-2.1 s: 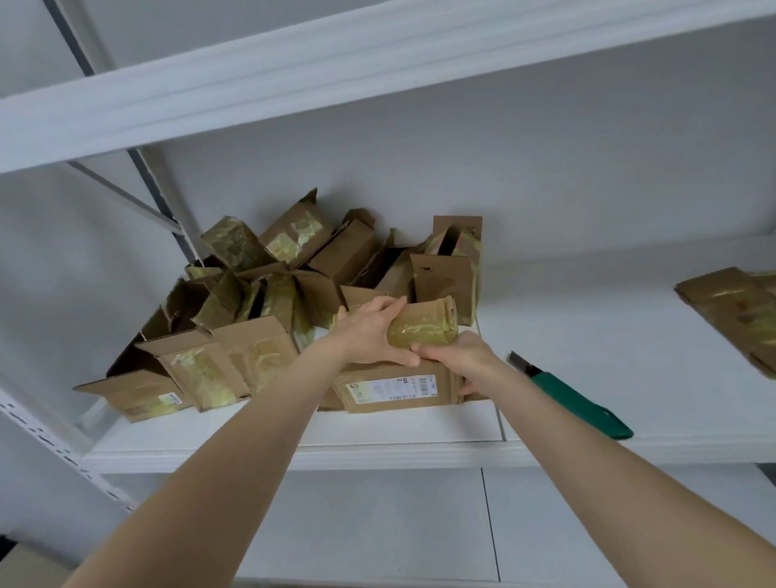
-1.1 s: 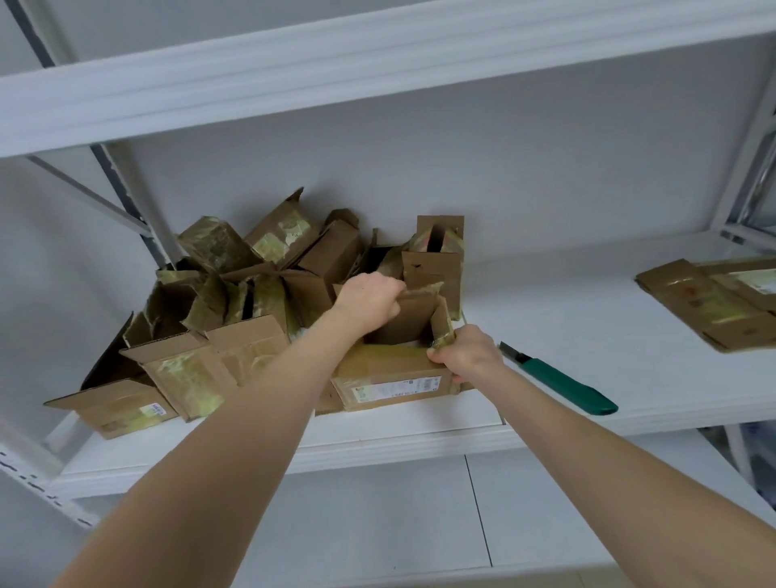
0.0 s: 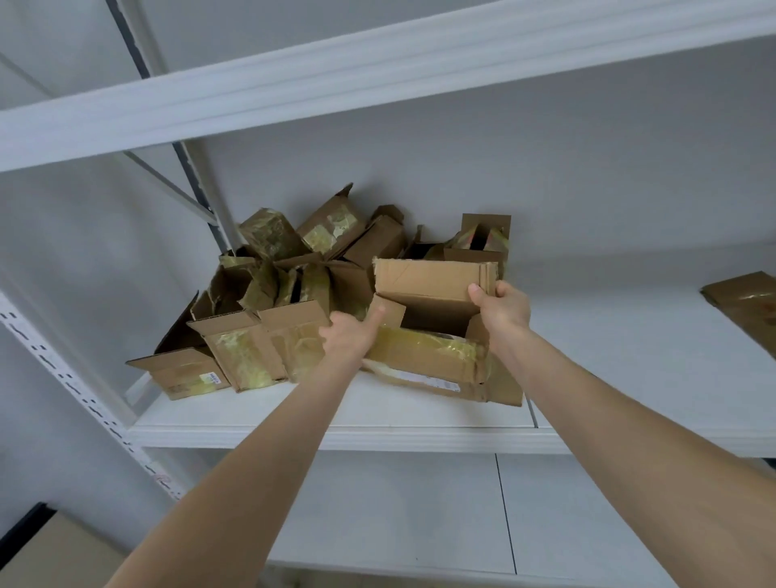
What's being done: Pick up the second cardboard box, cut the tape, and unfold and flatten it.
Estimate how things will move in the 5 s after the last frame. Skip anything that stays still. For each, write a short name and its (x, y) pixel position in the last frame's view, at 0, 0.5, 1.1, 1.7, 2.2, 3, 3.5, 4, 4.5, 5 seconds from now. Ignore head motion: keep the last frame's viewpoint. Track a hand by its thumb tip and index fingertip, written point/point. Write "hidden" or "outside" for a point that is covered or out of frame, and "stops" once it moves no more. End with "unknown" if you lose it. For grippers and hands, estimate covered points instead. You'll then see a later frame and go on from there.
left hand: (381, 307)/(339, 319) (379, 343)/(364, 337) (376, 360)/(375, 353) (403, 339)/(390, 338) (416, 289)/(403, 280) (397, 274)/(392, 271) (397, 285)/(400, 283) (401, 282)/(396, 297) (404, 281)/(401, 294) (404, 318)/(335, 299)
right hand: (475, 283)/(478, 282) (473, 289)/(472, 293) (470, 279)/(475, 281) (484, 285)/(495, 285) (479, 319)/(494, 310) (493, 379)/(484, 345) (484, 328)/(490, 316) (480, 329)/(504, 312) (481, 337)/(501, 304) (498, 323)/(481, 314)

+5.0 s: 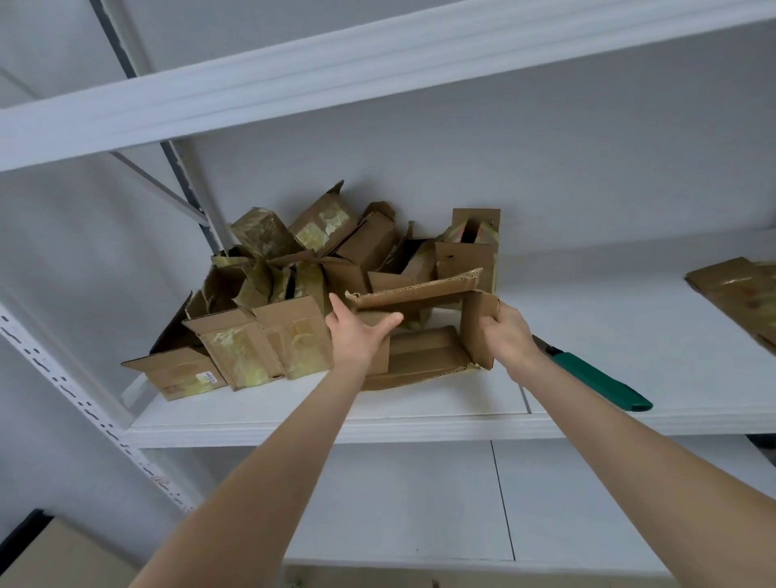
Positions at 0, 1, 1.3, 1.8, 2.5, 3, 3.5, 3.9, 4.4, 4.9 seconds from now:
cardboard box with long white label: (422, 332) (440, 347) (443, 338) (433, 348) (437, 376) stops
left hand: (398, 311)/(329, 294) (367, 355)/(400, 337) (372, 360)/(379, 331) (378, 352)/(359, 345) (452, 400)/(436, 353) (436, 363)/(421, 335) (427, 359)/(419, 336) (437, 395)/(421, 362) (435, 395)/(420, 361) (434, 359)/(419, 332)
right hand: (489, 313)/(473, 304) (525, 299)/(503, 333) (521, 352)/(510, 326) (500, 376)/(520, 343) (453, 358)/(464, 321) (437, 361)/(449, 337) (439, 359)/(449, 337) (448, 361)/(457, 340) (442, 381)/(451, 356) (443, 380)/(452, 357)

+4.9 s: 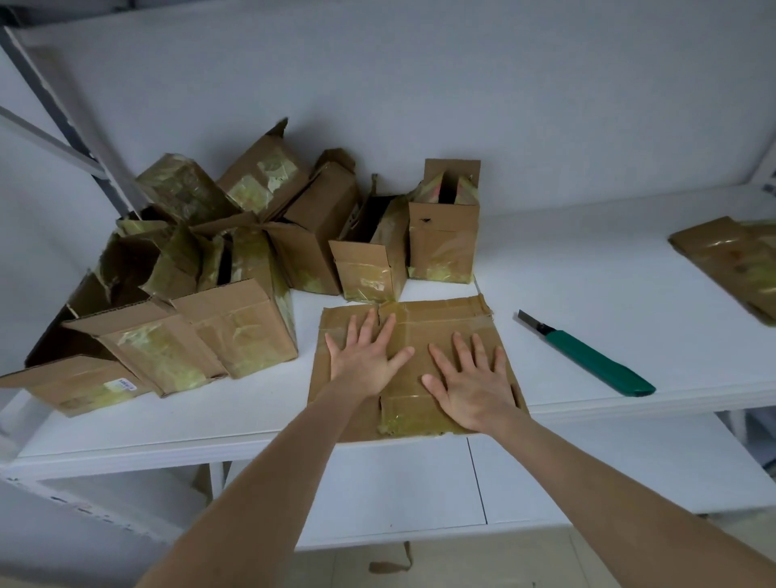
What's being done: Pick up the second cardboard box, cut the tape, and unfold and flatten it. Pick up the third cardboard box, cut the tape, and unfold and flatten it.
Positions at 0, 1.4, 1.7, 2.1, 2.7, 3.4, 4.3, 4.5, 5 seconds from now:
cardboard box with long white label: (412, 367) (405, 369) (416, 361) (601, 284) outside outside (766, 260) stops
yellow-taped cardboard box with orange mark: (444, 225) (444, 225) (444, 225) (444, 225) (444, 225) (444, 225) (444, 225) (444, 225) (471, 207)
left hand: (412, 346)/(392, 312) (360, 360)/(326, 341) (342, 327)/(302, 307) (500, 247)/(471, 243) (703, 227)/(673, 213) (763, 264)/(715, 237) (452, 278)/(434, 246) (401, 245)/(381, 208) (424, 236)/(430, 222)
right hand: (424, 371)/(432, 341) (456, 382)/(494, 328) (468, 376)/(512, 341) (683, 289)/(708, 258) outside outside (487, 278)/(480, 251) (448, 251)/(453, 223) (473, 239)/(467, 239)

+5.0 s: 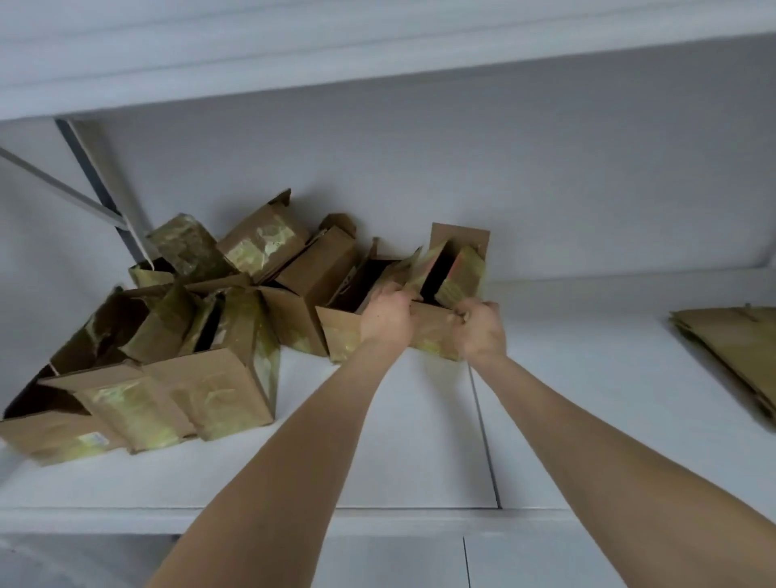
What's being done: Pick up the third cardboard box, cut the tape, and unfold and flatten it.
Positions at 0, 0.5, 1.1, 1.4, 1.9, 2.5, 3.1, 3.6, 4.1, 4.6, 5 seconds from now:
yellow-taped cardboard box with orange mark: (445, 293) (412, 375) (378, 391) (377, 392) (374, 391) (353, 372) (400, 388) (407, 388) (402, 386) (384, 385) (351, 386)
green utility knife: (577, 457) (577, 457) (577, 457) (577, 457) (577, 457) (577, 457) (577, 457) (577, 457) (551, 443) (448, 374) (410, 360)
left hand: (408, 309)/(417, 295) (351, 355)/(362, 347) (309, 434)/(268, 378) (342, 431)/(312, 378) (311, 366)/(317, 371) (332, 387)/(274, 320) (368, 442)/(338, 323) (396, 392)/(347, 327) (394, 386)/(348, 326) (364, 413)/(331, 352) (317, 451)/(276, 347)
right hand: (457, 316)/(453, 314) (399, 361)/(417, 399) (391, 409)/(460, 388) (388, 406)/(409, 384) (413, 335)/(423, 362) (355, 346)/(376, 354) (423, 349)/(448, 377) (521, 426)/(531, 411) (548, 457)/(554, 442) (420, 372)/(440, 366) (394, 362)/(410, 352)

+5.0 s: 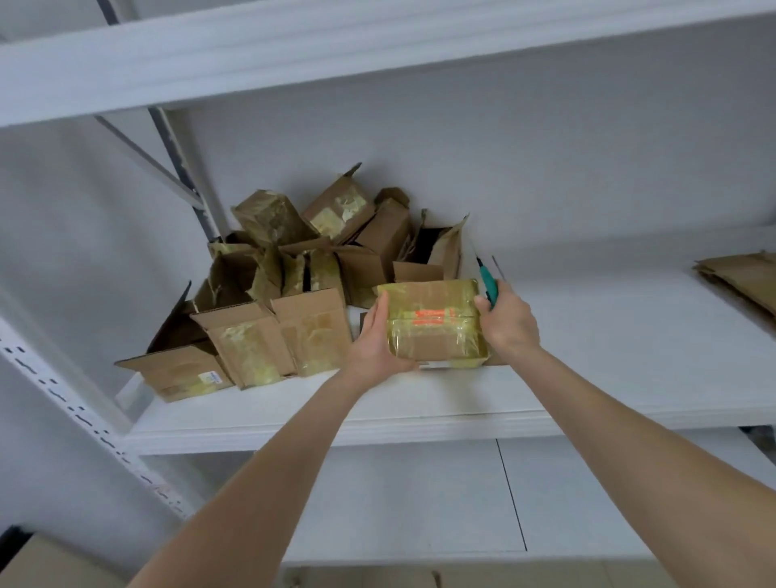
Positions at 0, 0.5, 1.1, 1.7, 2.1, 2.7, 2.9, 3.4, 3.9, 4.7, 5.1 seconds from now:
yellow-taped cardboard box with orange mark: (433, 324) (438, 321) (435, 321) (439, 318) (447, 326) (454, 310) (454, 309) (440, 312) (442, 315) (438, 316) (435, 314)
green utility knife: (492, 292) (478, 299) (458, 308) (471, 296) (465, 300) (495, 283) (497, 286) (470, 301) (474, 322) (478, 316) (513, 308)
left hand: (423, 365)/(380, 286) (419, 359)/(390, 269) (423, 357)/(387, 277) (409, 319)/(410, 322) (415, 337)/(403, 334) (426, 331)/(405, 306) (434, 359)/(400, 266) (412, 356)/(391, 265) (411, 360)/(392, 263) (404, 357)/(390, 270) (403, 355)/(390, 270)
right hand: (482, 293)/(490, 287) (474, 303)/(477, 278) (455, 312)/(457, 297) (467, 295)/(468, 289) (458, 299)/(459, 286) (487, 284)/(487, 263) (494, 290)/(489, 261) (464, 293)/(447, 272) (473, 321)/(431, 306) (465, 315)/(431, 302) (505, 305)/(470, 300)

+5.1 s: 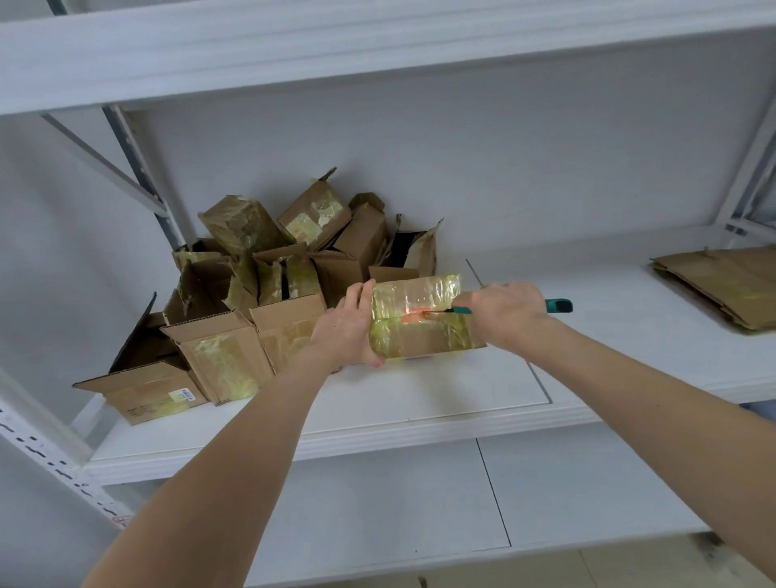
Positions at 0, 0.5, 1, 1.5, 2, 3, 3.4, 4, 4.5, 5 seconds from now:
yellow-taped cardboard box with orange mark: (418, 316) (417, 316) (418, 318) (419, 317) (415, 319) (407, 316) stops
green utility knife: (495, 308) (461, 317) (459, 313) (467, 313) (509, 312) (515, 324) (510, 322) (487, 332) (477, 328) (470, 339)
left hand: (388, 360)/(372, 274) (390, 361)/(370, 271) (390, 359)/(372, 272) (391, 362)/(373, 273) (382, 366)/(369, 277) (413, 357)/(409, 270) (413, 356)/(404, 264) (408, 357)/(397, 272) (411, 356)/(401, 270) (413, 355)/(408, 272)
right hand: (487, 305)/(453, 302) (452, 316)/(399, 298) (443, 322)/(406, 303) (451, 319)/(417, 302) (506, 318)/(467, 302) (516, 328)/(466, 300) (509, 327)/(493, 300) (479, 321)/(460, 292) (479, 322)/(456, 295) (476, 337)/(458, 310)

